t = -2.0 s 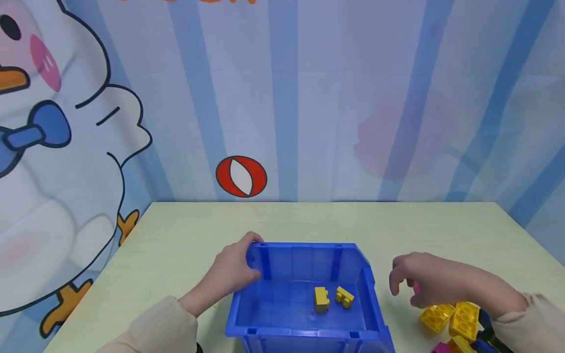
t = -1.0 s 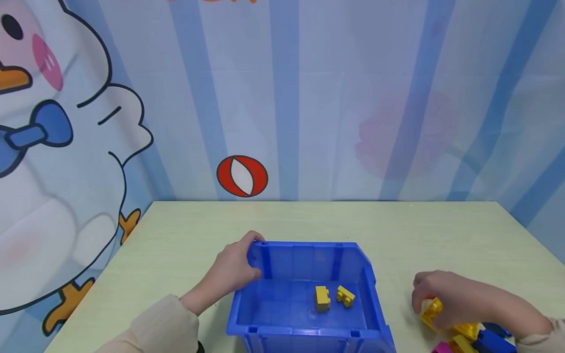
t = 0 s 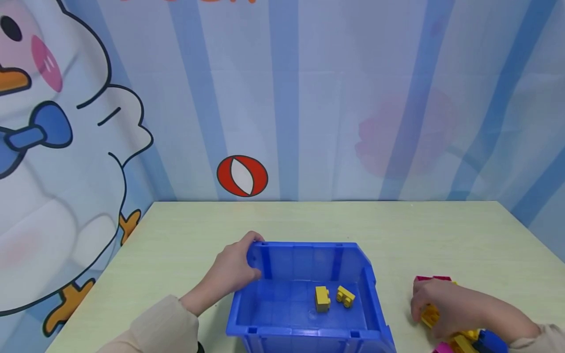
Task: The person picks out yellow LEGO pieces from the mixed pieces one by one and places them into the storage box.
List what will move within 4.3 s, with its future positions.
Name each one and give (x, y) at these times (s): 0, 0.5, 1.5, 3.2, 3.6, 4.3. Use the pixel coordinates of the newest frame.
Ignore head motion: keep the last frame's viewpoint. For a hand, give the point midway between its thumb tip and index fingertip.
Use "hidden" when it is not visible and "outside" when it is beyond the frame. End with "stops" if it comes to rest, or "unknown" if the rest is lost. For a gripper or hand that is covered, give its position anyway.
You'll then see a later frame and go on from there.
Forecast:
long yellow LEGO brick: (430, 316) (428, 315) (424, 312) (401, 282) (388, 279) (367, 275)
right hand: (409, 320) (408, 320) (408, 316) (382, 289) (371, 286) (357, 283)

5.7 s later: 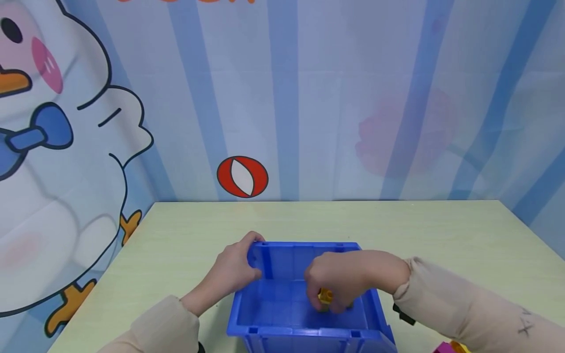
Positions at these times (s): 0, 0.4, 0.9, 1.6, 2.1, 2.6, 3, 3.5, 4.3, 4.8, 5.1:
long yellow LEGO brick: (326, 295) (317, 296) (307, 295) (298, 300) (295, 304) (293, 306) (292, 303) (292, 302) (295, 298) (298, 293) (298, 293)
right hand: (324, 300) (314, 298) (304, 298) (294, 303) (293, 306) (288, 309) (288, 302) (288, 302) (287, 297) (294, 290) (296, 287)

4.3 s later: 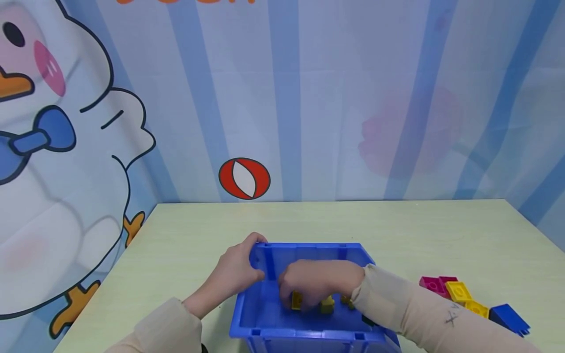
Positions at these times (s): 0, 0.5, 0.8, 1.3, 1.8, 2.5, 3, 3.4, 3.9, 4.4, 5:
right hand: (290, 299) (296, 291) (299, 289) (321, 286) (347, 283) (382, 296) (413, 313) (435, 327) (439, 339) (436, 343) (434, 346)

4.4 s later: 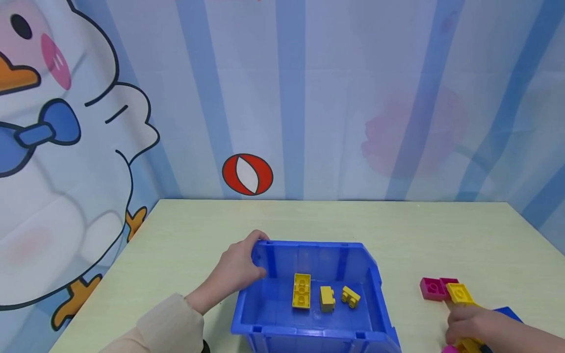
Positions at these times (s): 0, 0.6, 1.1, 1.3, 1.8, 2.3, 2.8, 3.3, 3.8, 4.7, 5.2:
small yellow LEGO brick: (469, 346) (469, 346) (469, 350) (469, 350) (469, 348) (464, 338) (459, 328) (452, 317) (429, 303) (393, 293) (369, 287)

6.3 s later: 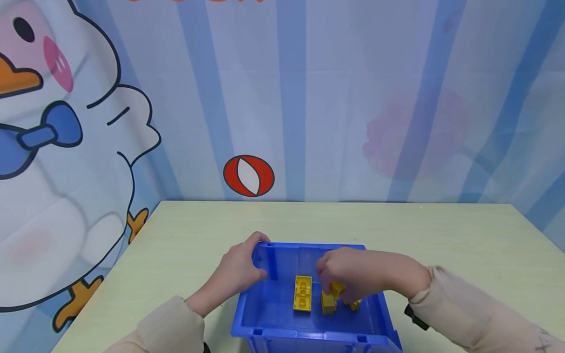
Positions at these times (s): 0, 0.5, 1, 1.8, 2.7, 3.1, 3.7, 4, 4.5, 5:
small yellow LEGO brick: (337, 288) (329, 288) (315, 289) (299, 288) (282, 289) (280, 292) (279, 298) stops
right hand: (329, 290) (322, 289) (309, 289) (295, 288) (281, 287) (280, 289) (279, 294) stops

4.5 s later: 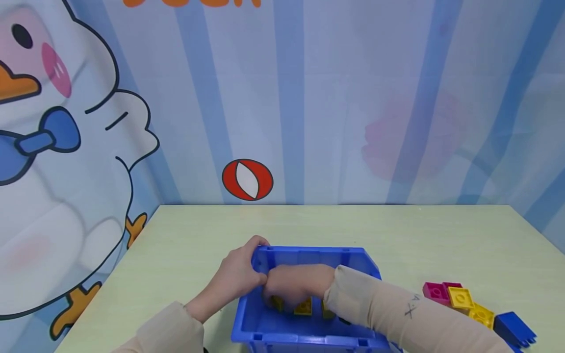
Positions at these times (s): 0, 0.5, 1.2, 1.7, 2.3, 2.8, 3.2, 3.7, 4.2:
right hand: (276, 299) (275, 297) (275, 293) (279, 289) (289, 291) (308, 289) (322, 287) (343, 283) (363, 285)

